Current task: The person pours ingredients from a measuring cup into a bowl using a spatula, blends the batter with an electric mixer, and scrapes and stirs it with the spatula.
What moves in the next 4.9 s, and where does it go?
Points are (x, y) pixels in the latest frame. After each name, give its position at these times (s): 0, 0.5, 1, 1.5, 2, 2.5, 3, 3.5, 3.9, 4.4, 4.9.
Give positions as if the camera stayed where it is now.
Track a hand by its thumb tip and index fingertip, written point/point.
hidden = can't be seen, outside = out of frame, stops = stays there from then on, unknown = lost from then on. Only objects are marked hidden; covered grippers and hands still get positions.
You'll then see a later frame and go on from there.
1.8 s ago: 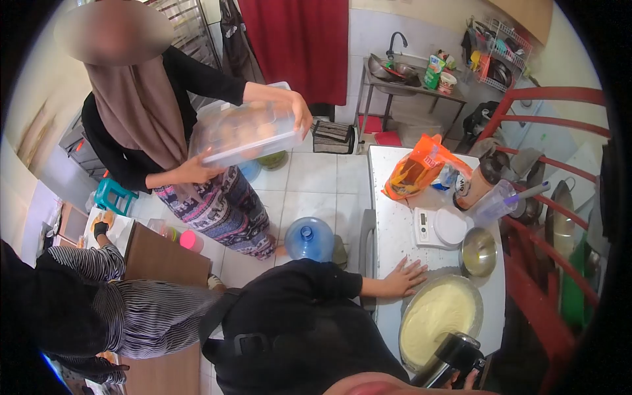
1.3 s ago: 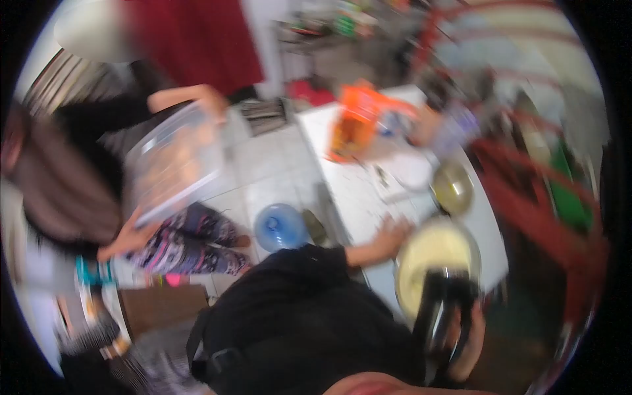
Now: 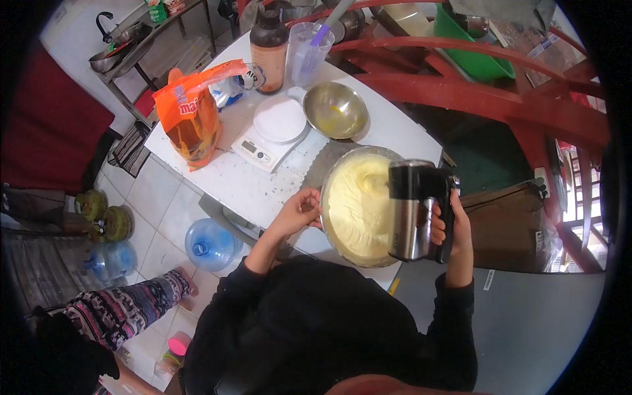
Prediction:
black and steel electric hand mixer: (419, 209) (392, 248) (425, 224) (381, 226) (416, 244) (392, 208) (406, 252) (410, 208) (394, 253) (411, 213) (380, 255)
right hand: (458, 189)/(439, 212) (437, 247)/(417, 264) (466, 209)/(446, 230) (425, 221)/(408, 242) (453, 235)/(438, 254) (436, 190)/(417, 216) (442, 251)/(427, 267) (448, 195)/(431, 218) (430, 253)/(418, 270) (452, 199)/(433, 219) (412, 271)/(402, 282)

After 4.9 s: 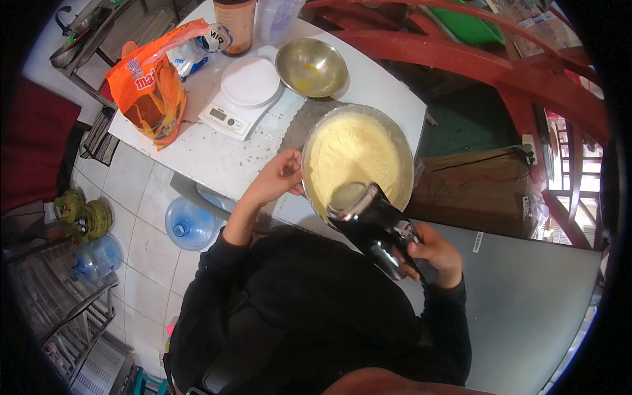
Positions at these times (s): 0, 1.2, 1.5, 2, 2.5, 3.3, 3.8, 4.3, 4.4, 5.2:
black and steel electric hand mixer: (375, 229) (381, 173) (412, 185) (382, 182) (417, 193) (401, 167) (400, 231) (398, 184) (406, 197) (398, 227)
large mixing bowl of yellow batter: (357, 166) (353, 167) (353, 167) (354, 165) (355, 168) (355, 170) (361, 169) (351, 175) (353, 175) (367, 180)
left hand: (306, 174)/(303, 162) (305, 174)/(302, 164) (305, 173)/(303, 163) (304, 172)/(304, 162) (305, 172)/(304, 162) (306, 172)/(305, 162) (306, 171)/(308, 161) (308, 170)/(306, 163) (308, 169)/(306, 163) (318, 175)/(320, 147)
right hand: (413, 247)/(401, 257) (435, 158)/(412, 184) (456, 172)/(437, 197) (429, 173)/(411, 196) (459, 177)/(443, 202) (449, 154)/(428, 178) (444, 232)/(424, 239) (441, 172)/(419, 194) (451, 188)/(429, 208) (463, 210)/(430, 231)

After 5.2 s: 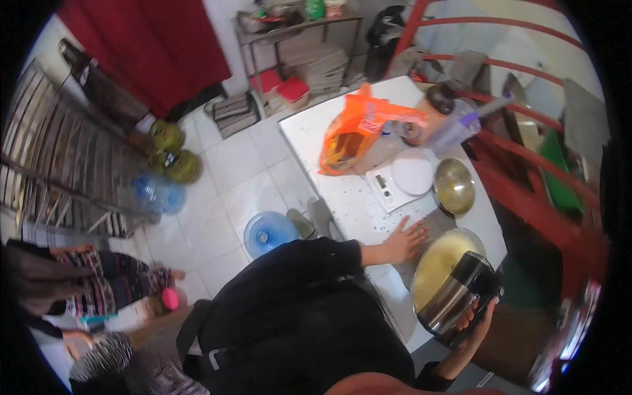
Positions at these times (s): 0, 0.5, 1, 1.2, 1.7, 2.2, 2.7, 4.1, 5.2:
black and steel electric hand mixer: (459, 298) (450, 309) (470, 275) (469, 299) (450, 289) (468, 299) (463, 265) (457, 289) (461, 257)
large mixing bowl of yellow batter: (446, 272) (446, 272) (442, 264) (442, 263) (445, 265) (443, 262) (445, 260) (443, 258) (439, 257)
left hand: (416, 253)/(427, 235) (422, 223)/(422, 222) (457, 217)/(453, 217) (453, 217)/(451, 216) (430, 220)/(429, 221) (423, 224)/(422, 226) stops
right hand: (499, 299)/(477, 306) (468, 315)/(451, 326) (495, 282)/(477, 285) (496, 301)/(477, 307) (469, 293)/(450, 306) (494, 302)/(476, 310) (486, 273)/(465, 283) (483, 292)/(467, 307) (489, 266)/(473, 276)

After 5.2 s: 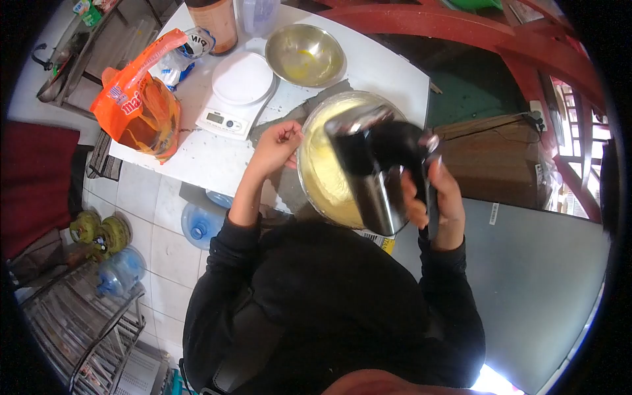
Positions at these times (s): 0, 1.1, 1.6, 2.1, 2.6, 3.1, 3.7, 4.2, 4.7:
black and steel electric hand mixer: (377, 166) (419, 162) (374, 208) (426, 197) (377, 185) (415, 214) (402, 176) (417, 238) (424, 249)
right hand: (436, 159)/(414, 184) (473, 146)/(451, 172) (438, 217)/(411, 222) (472, 180)/(453, 206) (430, 168)/(410, 199) (463, 201)/(443, 225) (450, 152)/(430, 180) (470, 221)/(446, 246) (479, 236)/(452, 257)

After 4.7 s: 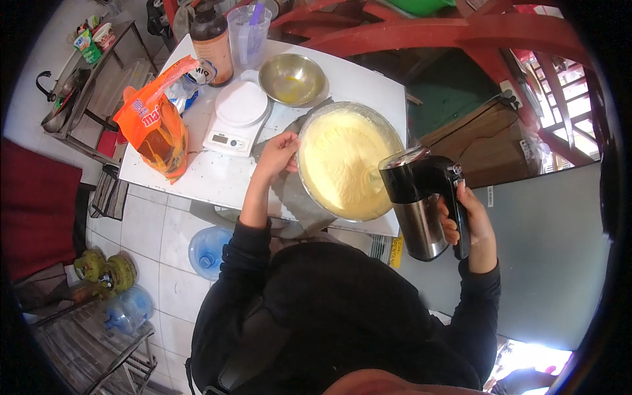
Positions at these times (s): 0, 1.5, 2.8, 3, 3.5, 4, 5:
black and steel electric hand mixer: (418, 199) (437, 125) (411, 106) stops
purple spatula with grey handle: (258, 12) (258, 12) (258, 12) (258, 12) outside outside (449, 137)
left hand: (299, 140)/(302, 144) (296, 166)/(285, 144) (257, 157)/(263, 138) (226, 157)/(231, 145) (230, 79)/(222, 61) (256, 54)/(250, 31) (401, 122)/(416, 88)
right hand: (465, 181)/(448, 211) (445, 150)/(454, 143) (479, 138)/(490, 136) outside outside outside (474, 141)/(480, 120)

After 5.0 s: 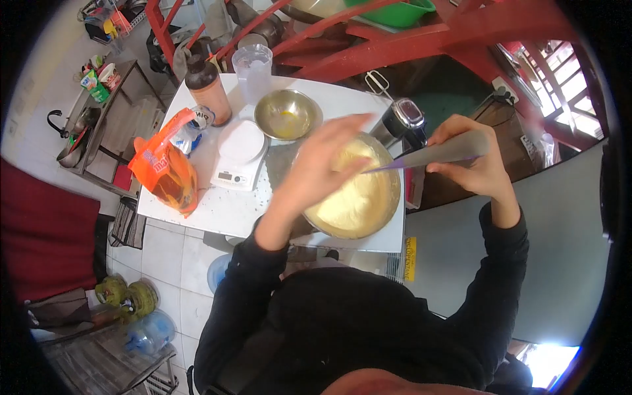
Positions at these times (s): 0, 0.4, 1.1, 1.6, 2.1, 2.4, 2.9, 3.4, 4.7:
purple spatula with grey handle: (420, 158) (395, 163) (386, 145) (347, 146) (336, 177) (373, 203) (441, 203) (423, 257) (402, 262)
left hand: (364, 156)/(372, 122) (433, 189)/(443, 178) (193, 213)/(203, 203) (187, 228)/(194, 218) (193, 257)/(195, 247) (204, 259)/(207, 248) (269, 193)/(266, 178) (282, 169)/(285, 158) (419, 299)/(416, 291)
right hand: (436, 162)/(439, 141) (469, 212)/(467, 187) (409, 178)/(404, 165) (386, 164)/(378, 153) (384, 162)/(367, 155) (422, 185)/(406, 178) (475, 233)/(473, 217) (450, 287)/(449, 274) (505, 365)/(507, 369)

